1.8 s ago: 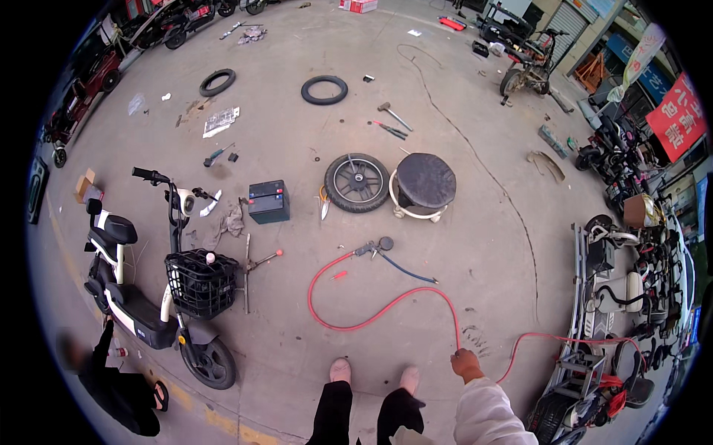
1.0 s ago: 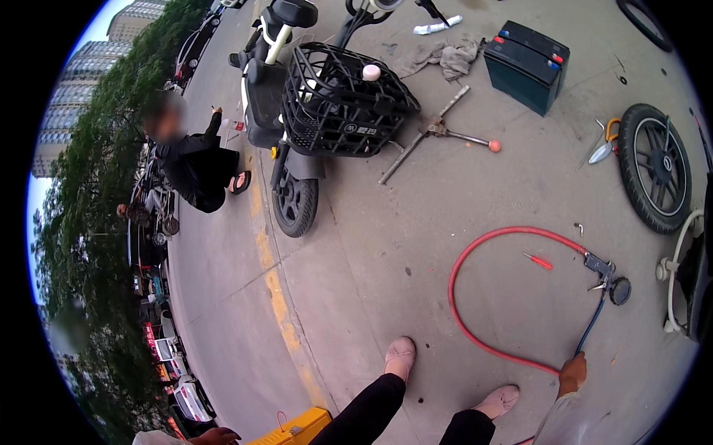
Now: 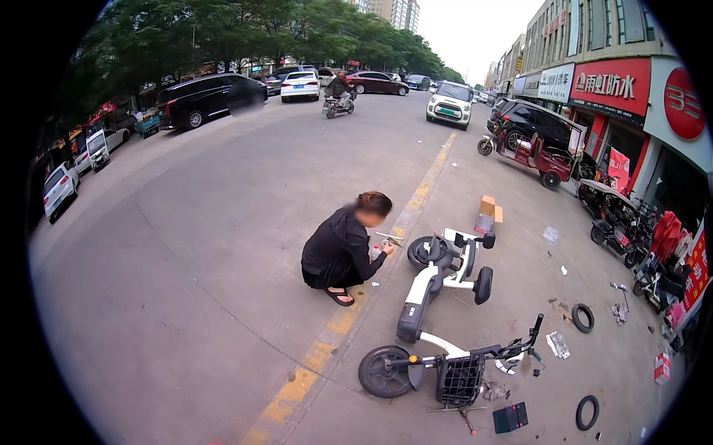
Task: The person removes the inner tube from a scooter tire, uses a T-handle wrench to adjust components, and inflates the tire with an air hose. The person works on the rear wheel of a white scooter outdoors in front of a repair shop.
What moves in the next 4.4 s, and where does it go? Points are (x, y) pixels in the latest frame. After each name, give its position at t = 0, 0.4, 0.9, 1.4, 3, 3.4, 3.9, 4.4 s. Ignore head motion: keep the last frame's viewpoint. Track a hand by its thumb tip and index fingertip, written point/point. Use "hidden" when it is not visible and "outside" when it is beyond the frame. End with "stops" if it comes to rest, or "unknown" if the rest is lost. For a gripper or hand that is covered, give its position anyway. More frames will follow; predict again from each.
red air hose with inflator gauge: hidden hidden hidden hidden (403, 160) (419, 179) (407, 244) (396, 273)
left hand: (232, 435)/(235, 438) (215, 360)/(218, 365) (189, 283)/(191, 290) (197, 219)/(197, 225) (344, 156)/(343, 160) (386, 161)/(385, 164) (403, 171)/(402, 173) (416, 224)/(417, 227)
right hand: outside/(426, 444) (327, 358)/(325, 360) (282, 267)/(283, 271) (301, 264)/(303, 269) (416, 149)/(413, 153) (432, 172)/(433, 178) (408, 240)/(408, 244) (397, 260)/(398, 264)

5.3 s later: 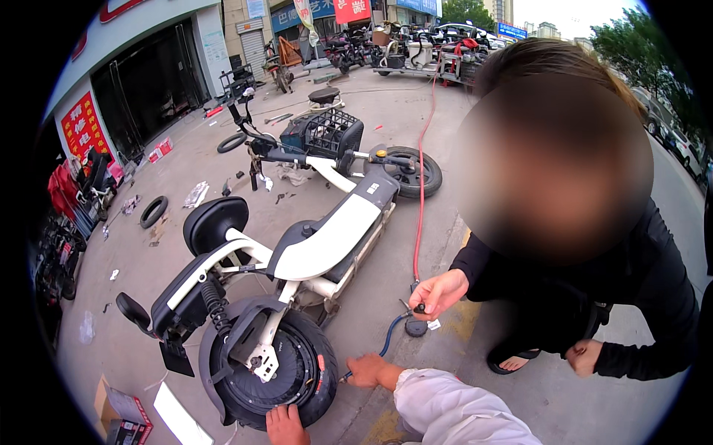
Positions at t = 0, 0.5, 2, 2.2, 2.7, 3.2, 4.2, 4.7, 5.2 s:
red air hose with inflator gauge: (414, 316) (418, 311) (380, 316) (375, 315) (384, 309) (393, 306) (399, 304) (406, 310) (405, 313)
left hand: (306, 428)/(293, 402) (319, 421)/(302, 389) (317, 413)/(308, 383) (318, 414)/(309, 384) (325, 387)/(313, 369) (329, 382)/(315, 378) (330, 384)/(313, 385) (326, 388)/(312, 383) (329, 392)/(312, 383)
right hand: (351, 380)/(356, 368) (349, 379)/(352, 362) (332, 374)/(326, 367) (331, 373)/(325, 368) (329, 381)/(320, 370) (326, 381)/(314, 362) (395, 292)/(416, 288) (401, 296)/(423, 293) (401, 299)/(422, 295)

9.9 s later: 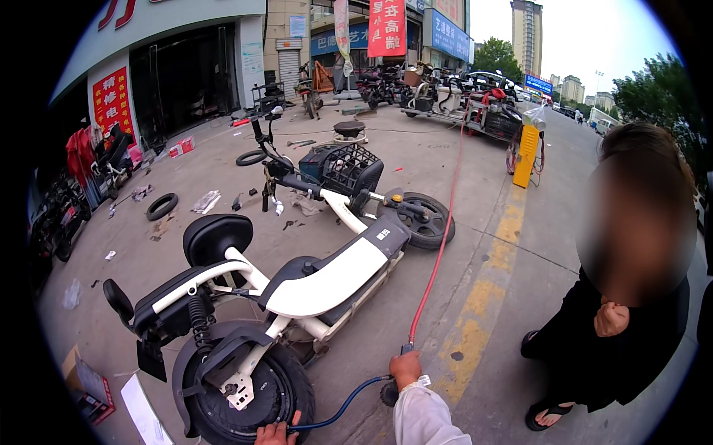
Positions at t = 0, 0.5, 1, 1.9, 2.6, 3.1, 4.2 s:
red air hose with inflator gauge: (398, 373) (397, 373) (397, 373) (397, 377) (397, 375) (397, 374) (365, 369)
right hand: (396, 357)/(413, 357) (397, 358)/(412, 358) (393, 356)/(413, 357) (398, 358)/(416, 355) (401, 358)/(417, 354) (401, 357)/(416, 355) (323, 370)/(336, 365)

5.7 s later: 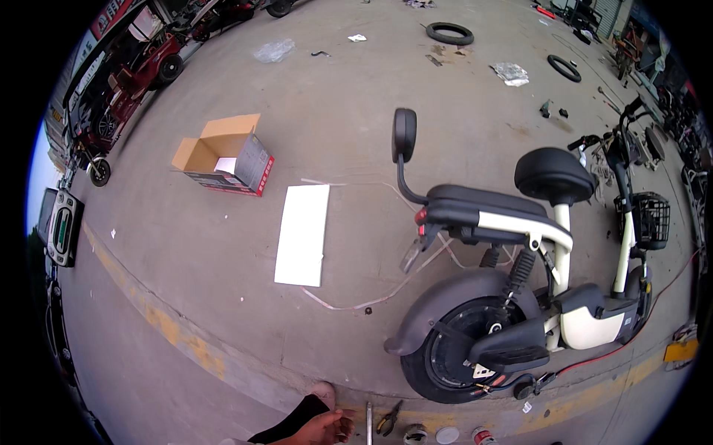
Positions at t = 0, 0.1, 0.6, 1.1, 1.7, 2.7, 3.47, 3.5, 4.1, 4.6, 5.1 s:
left hand: (335, 413)/(346, 418) (296, 416)/(308, 417) (92, 226)/(101, 234) (198, 43)/(201, 53) outside outside outside outside outside outside outside
right hand: outside outside (560, 340)/(561, 341) outside (518, 16)/(520, 24) (556, 2)/(557, 5) outside outside outside outside outside

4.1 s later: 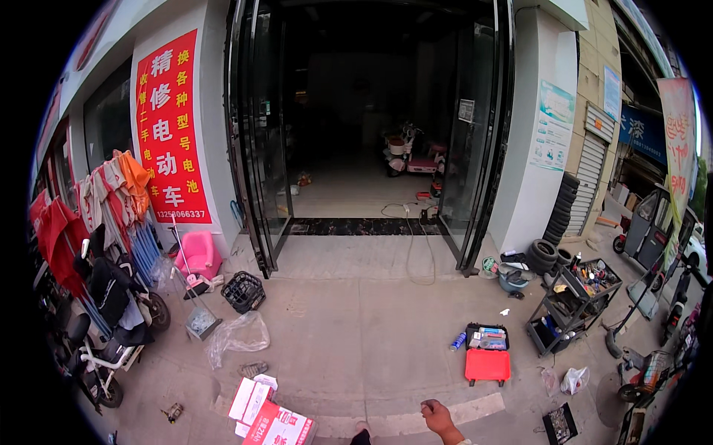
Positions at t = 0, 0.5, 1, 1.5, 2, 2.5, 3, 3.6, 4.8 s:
white power strip with long cord: (405, 208) (405, 208) (405, 208) (405, 208) (411, 206) (412, 197) (414, 242) (410, 264) (480, 418)
left hand: outside (330, 296)/(329, 299) (339, 265)/(337, 270) (371, 214)/(370, 217) (379, 225)/(377, 229) (371, 219)/(370, 222) (397, 208)/(401, 211) (447, 231)/(445, 235) (520, 412)/(518, 421)
right hand: (430, 410)/(430, 408) (458, 367)/(457, 373) (421, 231)/(421, 235) (418, 238)/(418, 240) (413, 238)/(414, 237) (416, 197)/(416, 197) (416, 185)/(415, 183) (410, 247)/(424, 254) (532, 424)/(540, 423)

